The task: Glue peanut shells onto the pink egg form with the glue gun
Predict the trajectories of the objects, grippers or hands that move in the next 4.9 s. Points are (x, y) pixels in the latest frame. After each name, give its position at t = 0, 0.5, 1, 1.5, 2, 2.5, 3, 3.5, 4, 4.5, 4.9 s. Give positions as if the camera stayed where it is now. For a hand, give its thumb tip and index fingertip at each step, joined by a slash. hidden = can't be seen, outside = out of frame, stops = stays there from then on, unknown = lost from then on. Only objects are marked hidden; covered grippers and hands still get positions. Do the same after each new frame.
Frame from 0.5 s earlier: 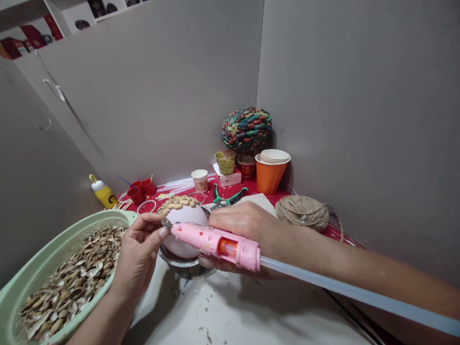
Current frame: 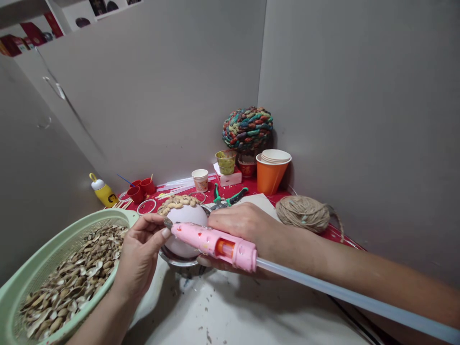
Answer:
peanut shell half: (167, 223) (167, 224) (166, 224) (165, 224) (162, 224) (160, 223) (158, 223) (155, 221) (154, 220) (162, 224) (162, 224)
left hand: (171, 229)/(163, 221) (172, 229)/(164, 221) (171, 230)/(164, 222) (168, 229)/(161, 221) (165, 228)/(158, 221) (163, 227)/(156, 220) (160, 227)/(152, 220) (156, 227)/(147, 217) (155, 225)/(146, 216) (165, 229)/(156, 223) (164, 230)/(157, 221)

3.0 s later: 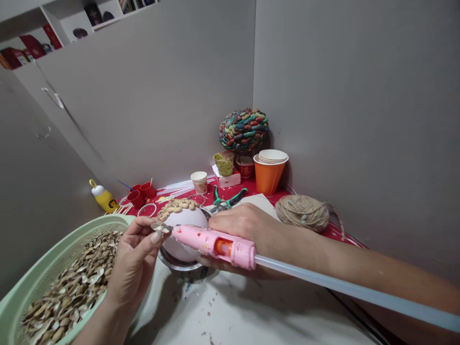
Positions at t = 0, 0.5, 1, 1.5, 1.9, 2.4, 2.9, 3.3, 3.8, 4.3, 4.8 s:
right hand: (208, 256)/(220, 250) (206, 253)/(223, 250) (207, 257)/(220, 252) (203, 259)/(217, 250) (203, 258)/(216, 251) (199, 258)/(216, 254) (198, 259)/(217, 253) (198, 260)/(219, 252) (197, 263)/(220, 256) (198, 263)/(223, 256) (203, 258)/(220, 252)

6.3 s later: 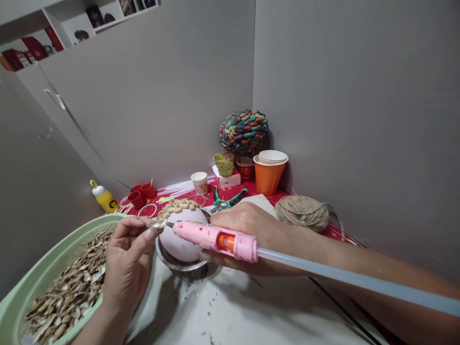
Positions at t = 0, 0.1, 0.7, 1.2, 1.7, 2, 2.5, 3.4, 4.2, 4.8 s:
pink hot glue gun: (214, 239) (214, 238) (215, 235) (215, 243) (214, 244) (213, 244) (222, 219) (248, 214) stops
peanut shell half: (159, 224) (159, 224) (158, 223) (164, 225) (167, 226) (166, 226) (154, 223) (129, 223) (133, 222) (135, 223)
pink egg form partly covered with peanut shells: (183, 231) (183, 231) (183, 231) (183, 231) (183, 231) (183, 231) (183, 231) (183, 231) (193, 225) (194, 227)
left hand: (153, 228)/(141, 225) (152, 228)/(141, 225) (153, 228)/(141, 224) (159, 230)/(148, 226) (162, 232)/(152, 228) (162, 232)/(151, 228) (147, 226)/(136, 224) (123, 225)/(108, 223) (126, 225)/(113, 226) (129, 227)/(115, 227)
right hand: (204, 250)/(222, 249) (203, 248)/(222, 248) (204, 247)/(221, 243) (205, 254)/(220, 249) (206, 257)/(220, 250) (205, 256)/(219, 251) (211, 227)/(225, 228) (218, 206)/(212, 190) (195, 227)/(173, 195) (192, 213)/(180, 203)

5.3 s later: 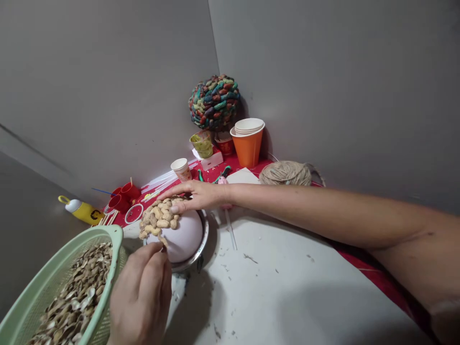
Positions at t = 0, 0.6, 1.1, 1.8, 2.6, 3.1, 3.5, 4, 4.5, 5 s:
peanut shell half: (162, 242) (170, 236) (168, 236) (166, 234) (163, 229) hidden hidden hidden hidden hidden
pink egg form partly covered with peanut shells: (172, 230) (179, 226) (180, 225) (181, 225) (180, 226) (171, 232) (157, 243) (159, 243) (153, 246) (161, 241)
left hand: (163, 259)/(166, 255) (172, 255)/(180, 245) (169, 248)/(175, 243) (171, 244)/(176, 241) (145, 287)/(152, 249) (149, 226)/(153, 206) (154, 228)/(156, 208) (158, 228)/(159, 210) (146, 232)/(154, 211) (137, 240)/(152, 212)
right hand: (171, 212)/(157, 203) (173, 213)/(158, 203) (173, 214)/(159, 205) (174, 214)/(159, 203) (176, 212)/(161, 202) (172, 216)/(159, 196) (163, 239)/(170, 240) (170, 239)/(179, 243) (171, 239)/(161, 235) (171, 242)/(158, 201)

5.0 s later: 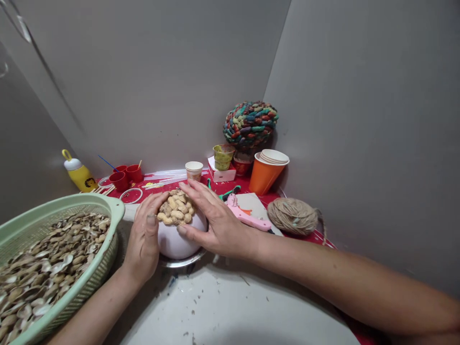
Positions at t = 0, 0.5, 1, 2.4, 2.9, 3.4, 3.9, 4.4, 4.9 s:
right hand: (180, 230)/(179, 187) (177, 225)/(175, 190) (180, 222)/(171, 191) (181, 215)/(177, 189) (198, 216)/(178, 185) outside (237, 309)/(245, 288) (247, 287)/(276, 307) (276, 230)/(261, 254)

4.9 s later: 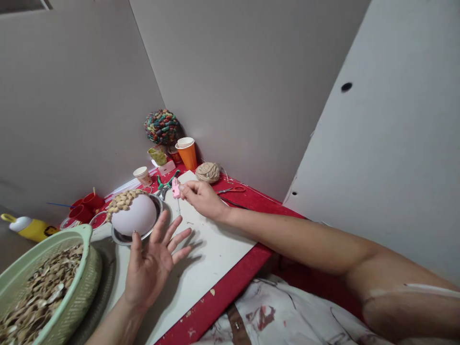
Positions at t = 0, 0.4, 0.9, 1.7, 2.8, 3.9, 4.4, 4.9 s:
left hand: (136, 228)/(167, 211) (138, 226)/(169, 213) (121, 244)/(133, 213) (97, 232)/(118, 209) unknown
right hand: (177, 189)/(179, 204) (159, 213)/(166, 222) (138, 193)/(142, 202) (145, 230)/(152, 238) (153, 327)/(141, 285) (176, 267)/(181, 268) (153, 226)/(163, 235) (149, 236)/(162, 233)

